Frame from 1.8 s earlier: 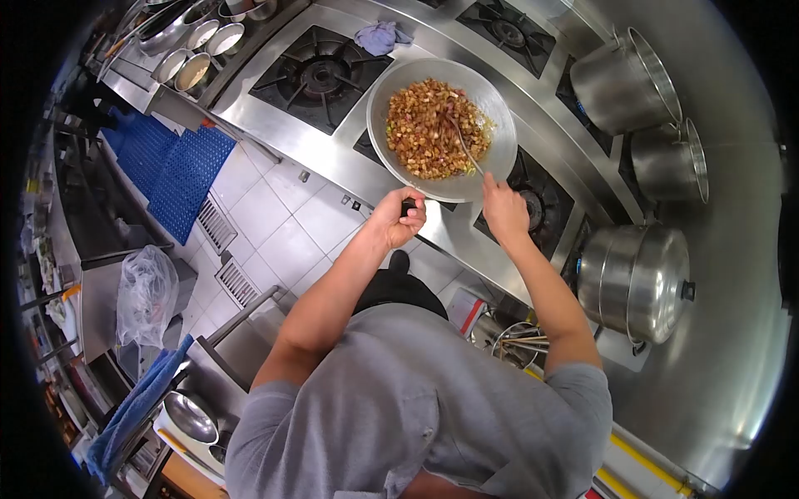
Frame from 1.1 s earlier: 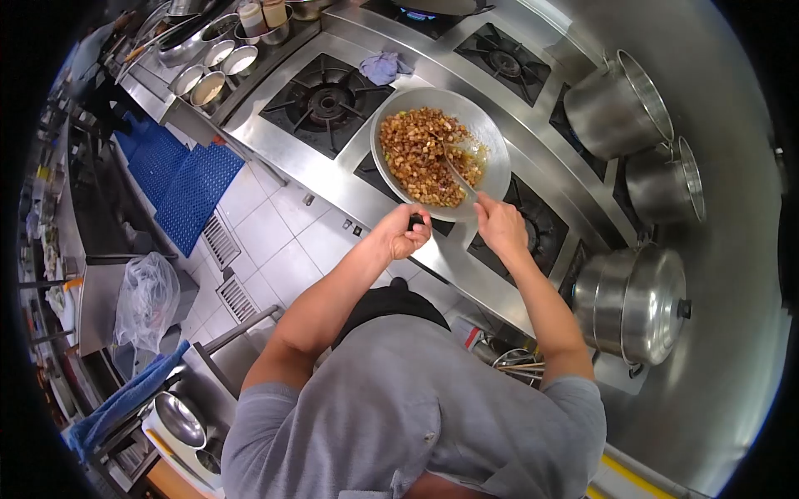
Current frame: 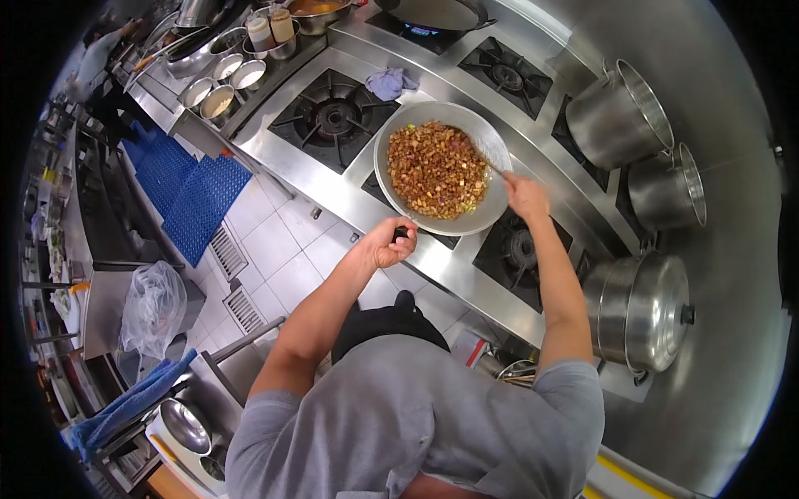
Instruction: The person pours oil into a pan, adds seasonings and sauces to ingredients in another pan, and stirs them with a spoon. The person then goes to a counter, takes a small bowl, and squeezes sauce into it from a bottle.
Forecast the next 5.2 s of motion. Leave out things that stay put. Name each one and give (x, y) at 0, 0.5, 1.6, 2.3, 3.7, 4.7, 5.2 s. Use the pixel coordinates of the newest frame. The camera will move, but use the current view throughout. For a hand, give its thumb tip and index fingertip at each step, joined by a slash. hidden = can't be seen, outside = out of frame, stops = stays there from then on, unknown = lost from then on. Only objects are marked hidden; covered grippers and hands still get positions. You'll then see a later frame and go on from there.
long metal spoon with wooden handle: (489, 162) (500, 203) (456, 206) (473, 168) (472, 182) (497, 154) (503, 203)
right hand: (511, 184)/(510, 176) (516, 219)/(518, 212) (462, 224)/(468, 222) (504, 184)/(500, 175) (507, 213)/(504, 200) (514, 178)/(515, 171) (520, 227)/(522, 221)

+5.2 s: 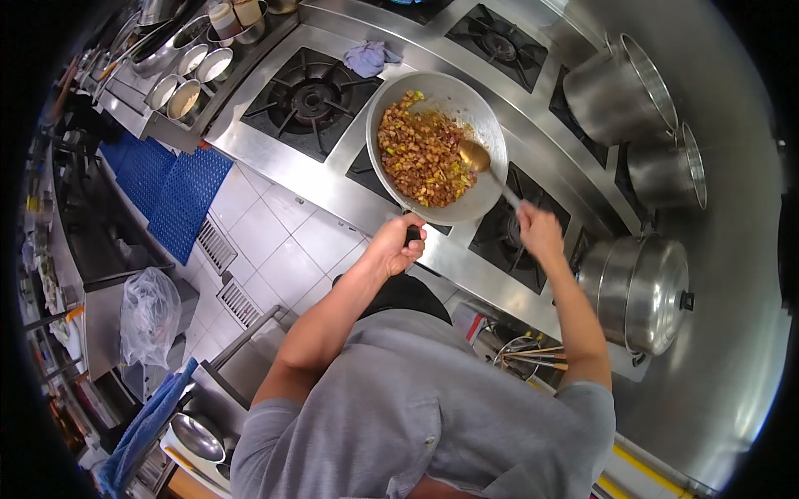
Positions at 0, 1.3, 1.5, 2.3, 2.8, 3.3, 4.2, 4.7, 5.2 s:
silver frying pan with black handle: (437, 148) (429, 150) (432, 148) (430, 150) (429, 152) (433, 149) (435, 147) (409, 144) (409, 144)
long metal spoon with wooden handle: (502, 187) (499, 128) (495, 152) (465, 177) (476, 186) (495, 191) (472, 180) hidden hidden
left hand: (421, 221)/(418, 226) (376, 205)/(376, 215) (389, 206)/(387, 215) (406, 220)/(404, 226) (414, 224)/(411, 232) (415, 222)/(412, 229) (412, 216)/(422, 234) (212, 400)/(212, 395) unknown
right hand: (520, 214)/(522, 206) (532, 153)/(528, 143) (519, 169)/(517, 164) (492, 211)/(496, 204) (486, 202)/(489, 197) (503, 217)/(508, 211) (495, 209)/(499, 202) (408, 229)/(416, 197) (148, 456)/(136, 453)

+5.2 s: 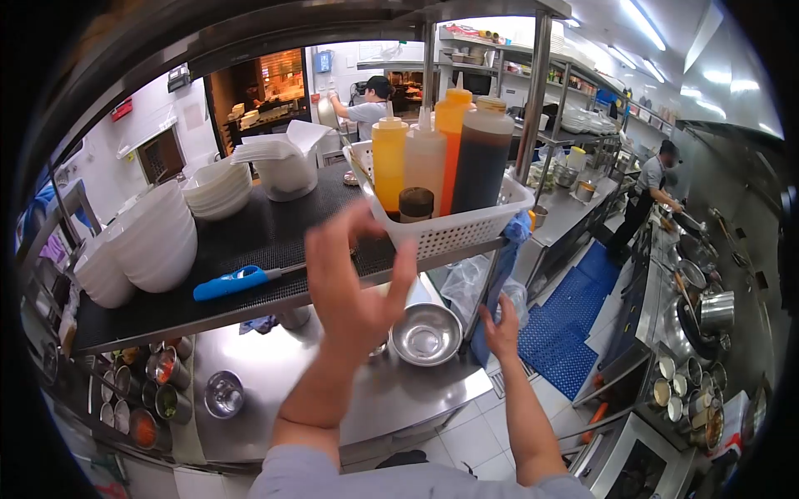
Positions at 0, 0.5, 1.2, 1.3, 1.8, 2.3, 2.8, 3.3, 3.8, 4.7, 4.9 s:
glass seasoning shaker with metal lid: (416, 206) (427, 189) (592, 399) (596, 414) (503, 245) (398, 192) hidden hidden hidden hidden hidden
glass seasoning shaker with metal lid: hidden hidden hidden hidden hidden (557, 124) (557, 124) (557, 124) (564, 119) (640, 237) (666, 307)
left hand: (401, 243)/(370, 207) (436, 181)/(397, 145) (597, 417)/(610, 387) (601, 429)/(615, 401) (503, 250)/(455, 218) (403, 178)/(387, 164) (507, 274)/(488, 282) (516, 268)/(503, 279) (539, 234)/(526, 230) (642, 243)/(644, 229) (667, 312)/(674, 301)
right hand: (492, 307)/(501, 293) (503, 337)/(513, 326) (609, 405)/(600, 381) (608, 421)/(602, 399) (589, 428)/(575, 425) (531, 363)/(528, 357) (539, 318)/(533, 314) (583, 132)/(585, 129) (559, 125)/(565, 119) (634, 243)/(643, 238) (663, 315)/(666, 315)

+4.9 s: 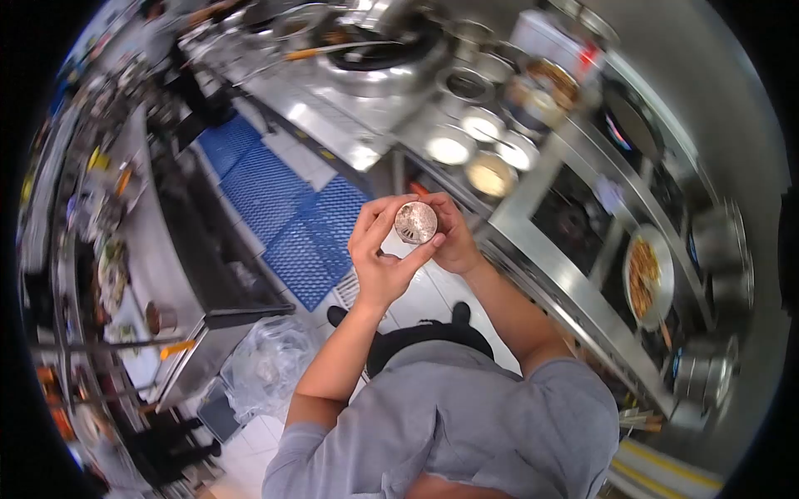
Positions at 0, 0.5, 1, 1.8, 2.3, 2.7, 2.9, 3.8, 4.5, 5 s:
glass seasoning shaker with metal lid: (416, 223) (633, 295) (657, 289) (687, 305) (670, 274) (664, 261) (662, 268) (661, 260) (670, 284) (662, 255)
left hand: (438, 238)/(415, 200) (640, 310)/(651, 283) (662, 302)/(671, 278) (688, 319)/(695, 298) (625, 293)/(624, 266) (529, 316)/(513, 301) (508, 331)/(497, 316) (480, 341)/(467, 336) (472, 365)/(460, 363) (483, 355)/(471, 352)
right hand: (430, 240)/(416, 200) (639, 270)/(615, 269) (664, 285)/(648, 280) (687, 297)/(682, 302) (680, 271)/(676, 271) (674, 261)/(668, 262) (667, 265)/(663, 265) (675, 257)/(672, 256) (685, 282)/(685, 282) (668, 252)/(666, 250)

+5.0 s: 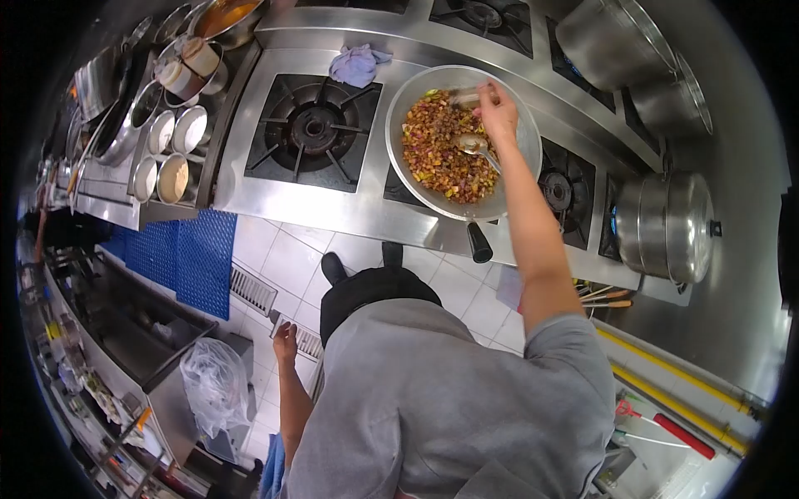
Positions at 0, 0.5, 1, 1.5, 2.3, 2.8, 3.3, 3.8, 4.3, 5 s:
glass seasoning shaker with metal lid: (468, 97) (443, 134) (467, 152) (498, 120) (529, 125) (456, 79) (58, 367) hidden hidden hidden
left hand: (292, 324)/(287, 323) (313, 350)/(311, 350) (290, 324)/(290, 323) (304, 341)/(302, 341) (237, 490)/outside (221, 394)/(218, 399) (197, 456)/(194, 463) (230, 426)/(244, 430) (231, 445)/(242, 441) (254, 476)/(258, 476)
right hand: (473, 89)/(480, 85) (465, 111)/(468, 106) (481, 136)/(484, 127) (503, 117)/(504, 109) (536, 113)/(542, 110) (467, 84)/(452, 74) (61, 373)/(55, 363) unknown

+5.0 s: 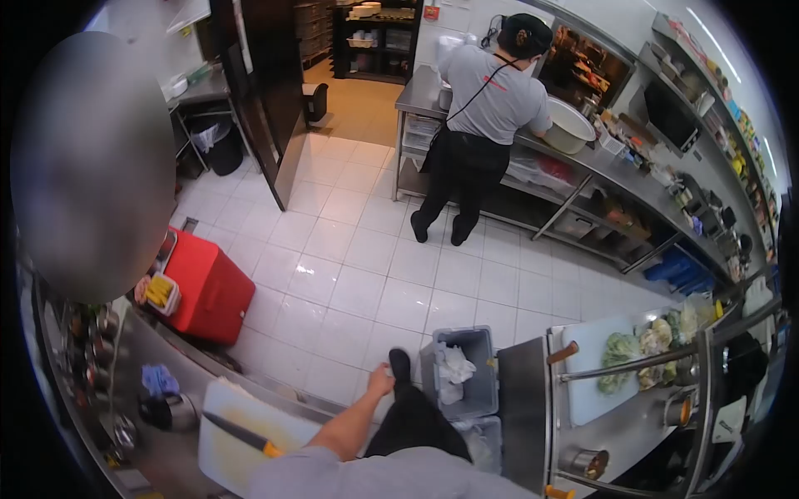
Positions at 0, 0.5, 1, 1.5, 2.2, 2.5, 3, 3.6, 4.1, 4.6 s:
left hand: (393, 377)/(388, 366) (314, 297)/(315, 304) (312, 215)/(303, 219) (305, 118)/(304, 124) (321, 77)/(317, 80) (342, 45)/(340, 47) (354, 33)/(353, 35) (355, 39)/(353, 39) (356, 37)/(353, 37) (376, 38)/(377, 40)
right hand: (502, 467)/(506, 467) (458, 243)/(460, 245) (351, 166)/(353, 170) (366, 107)/(368, 115) (382, 68)/(383, 73) (393, 78)/(394, 82) (403, 47)/(403, 50) (395, 47)/(393, 50) (394, 51)/(394, 53) (406, 46)/(406, 50)

